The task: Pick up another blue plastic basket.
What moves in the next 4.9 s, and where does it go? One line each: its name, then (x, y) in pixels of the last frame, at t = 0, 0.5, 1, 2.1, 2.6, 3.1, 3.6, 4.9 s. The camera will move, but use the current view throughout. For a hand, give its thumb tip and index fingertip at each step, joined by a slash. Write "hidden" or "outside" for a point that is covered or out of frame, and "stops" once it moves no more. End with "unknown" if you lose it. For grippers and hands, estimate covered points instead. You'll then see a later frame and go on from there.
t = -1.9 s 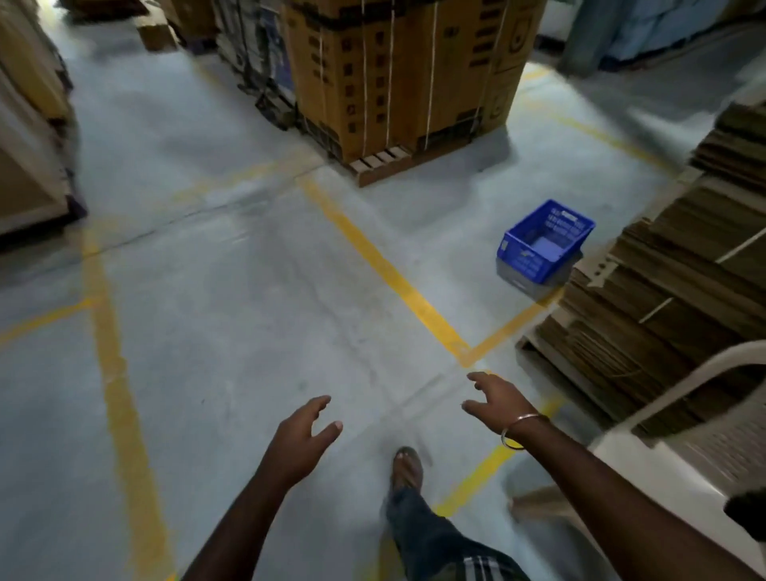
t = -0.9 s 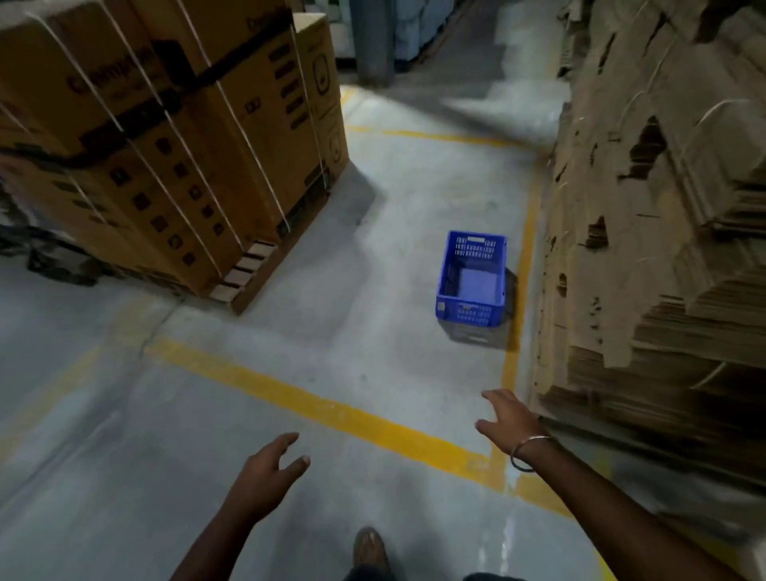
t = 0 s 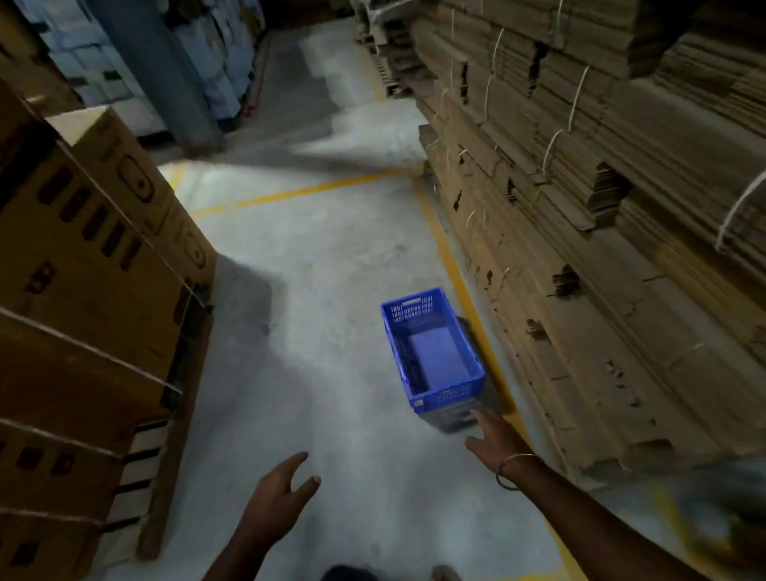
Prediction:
blue plastic basket with solid bottom: (432, 350) (432, 350) (432, 350) (432, 350) (430, 340) (425, 335) (441, 352) outside
left hand: (318, 477)/(307, 454) (303, 336)/(305, 323) (358, 286)/(361, 281) (397, 294)/(401, 288) (400, 308)/(403, 301) (407, 282)/(412, 278) (422, 262)/(434, 255) outside
right hand: (466, 441)/(473, 416) (433, 375)/(458, 363) (434, 361)/(459, 364) (405, 356)/(415, 367) (424, 382)/(435, 395) (415, 387)/(433, 395) (364, 429)/(388, 454) outside

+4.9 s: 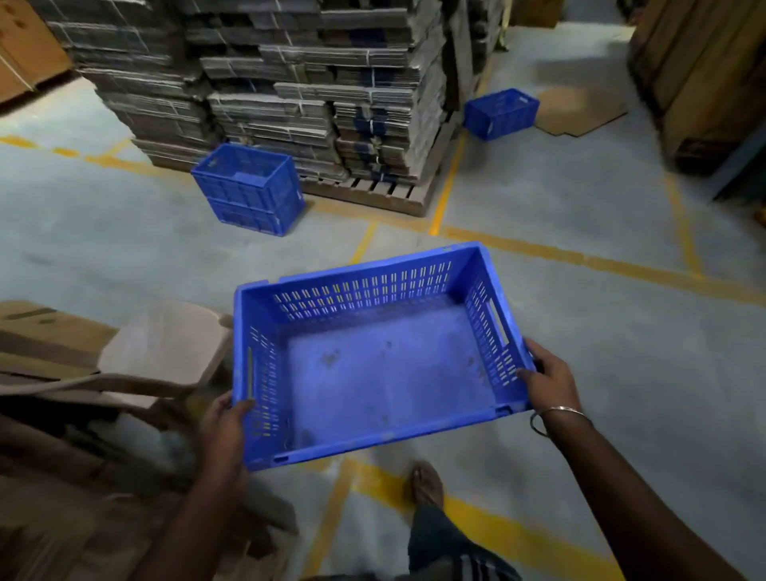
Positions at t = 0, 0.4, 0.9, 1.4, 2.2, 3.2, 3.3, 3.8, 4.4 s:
blue plastic basket with solid bottom: (378, 357) (363, 262) (305, 181) (272, 141) (197, 129) (220, 126) (218, 127) (225, 133) (226, 138)
left hand: (255, 404)/(249, 394) (265, 282)/(264, 280) (221, 187)/(221, 187) (201, 138)/(200, 139) (125, 124)/(128, 127) (173, 112)/(177, 115) (173, 115)/(177, 113) (184, 122)/(185, 122) (182, 128)/(189, 125)
right hand: (517, 376)/(517, 341) (466, 255)/(473, 241) (380, 173)/(384, 164) (337, 127)/(339, 124) (251, 114)/(254, 116) (243, 123)/(245, 128) (240, 125)/(241, 129) (239, 133)/(242, 139) (241, 140)/(247, 146)

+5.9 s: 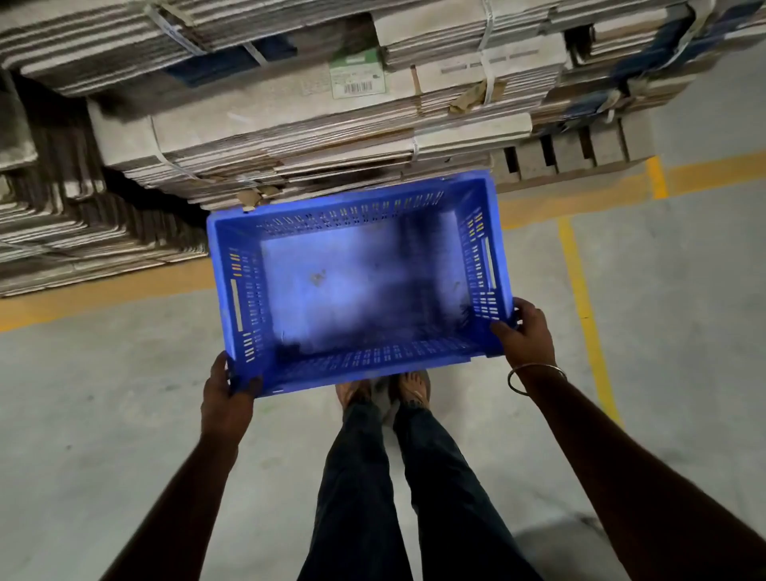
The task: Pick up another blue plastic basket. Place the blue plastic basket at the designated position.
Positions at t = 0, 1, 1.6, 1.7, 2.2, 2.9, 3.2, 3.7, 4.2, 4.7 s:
left hand: (260, 382)/(237, 354) (237, 404)/(228, 377) (234, 397)/(229, 380) (235, 393)/(229, 379) (236, 389)/(221, 371) (235, 557)/(233, 527) outside outside outside outside
right hand: (494, 328)/(507, 305) (507, 341)/(503, 304) (496, 339)/(495, 301) (490, 343)/(494, 303) (495, 343)/(508, 299) (451, 432)/(440, 386) (330, 522)/(310, 460) outside outside outside

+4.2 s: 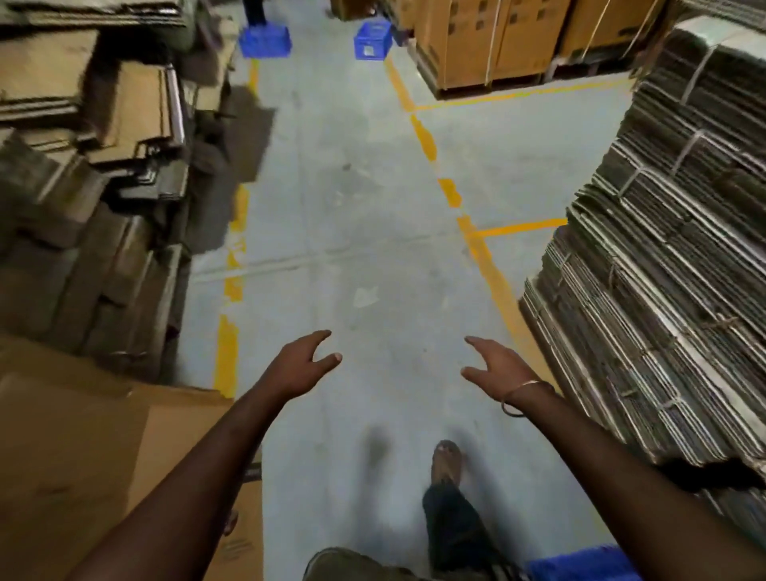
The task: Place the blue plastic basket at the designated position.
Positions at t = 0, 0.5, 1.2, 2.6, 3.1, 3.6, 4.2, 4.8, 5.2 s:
left hand: (338, 355)/(329, 332) (338, 235)/(327, 226) (272, 127)/(264, 127) (303, 27)/(301, 31) (334, 4)/(331, 8) outside outside outside outside
right hand: (463, 371)/(468, 338) (431, 242)/(432, 225) (354, 126)/(359, 118) (348, 28)/(356, 30) (370, 6)/(375, 8) outside outside outside outside

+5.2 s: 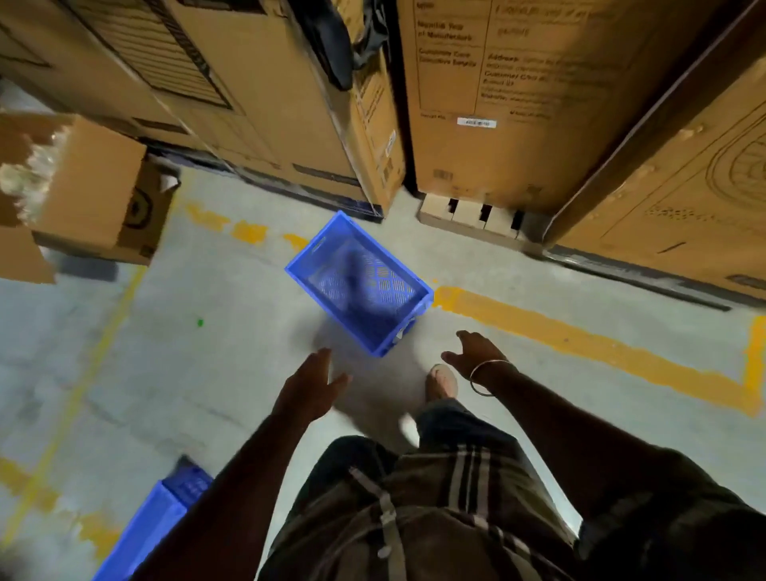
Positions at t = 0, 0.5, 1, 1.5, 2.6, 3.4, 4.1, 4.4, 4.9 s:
blue plastic basket with slotted bottom: (359, 283) (359, 283) (359, 283) (356, 276) (411, 349) (734, 508) outside outside outside
left hand: (346, 373)/(325, 345) (269, 289)/(273, 271) (284, 281)/(296, 259) (306, 259)/(312, 240) (335, 239)/(364, 211) (747, 298)/outside outside outside unknown
right hand: (444, 355)/(461, 335) (374, 332)/(395, 322) (342, 340)/(369, 323) (389, 334)/(401, 318) (437, 512)/(500, 513) outside outside outside unknown

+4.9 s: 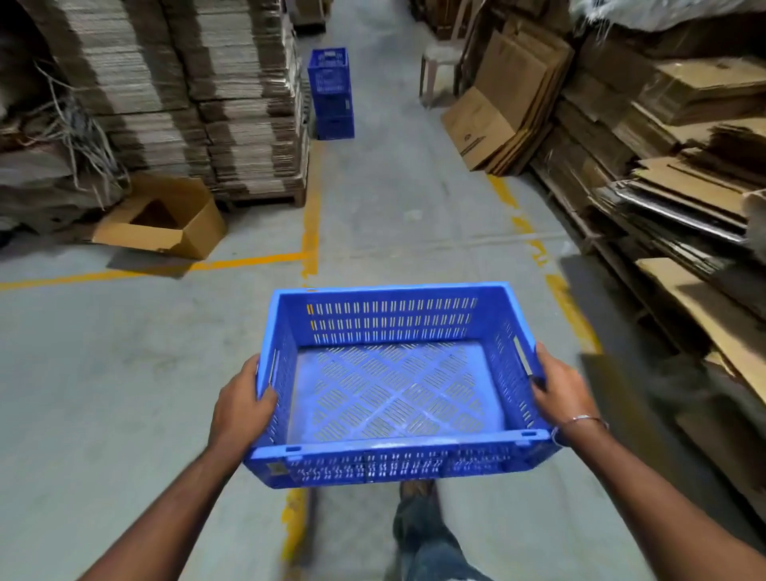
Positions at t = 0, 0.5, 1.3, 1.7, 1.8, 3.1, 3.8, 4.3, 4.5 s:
blue plastic basket with slotted bottom: (397, 383) (390, 218) (400, 101) (406, 64) (404, 61) (377, 8) (357, 2) (341, 7) (337, 10)
left hand: (269, 394)/(270, 361) (302, 226)/(296, 210) (345, 99)/(342, 91) (359, 66)/(355, 59) (360, 63)/(356, 57) (348, 8)/(343, 8) (333, 7)/(329, 4) (325, 12)/(320, 11) (324, 18)/(319, 16)
right hand: (536, 381)/(537, 344) (482, 215)/(482, 194) (463, 106)/(466, 95) (461, 64)/(461, 56) (457, 60)/(457, 53) (412, 5)/(411, 1) outside outside outside

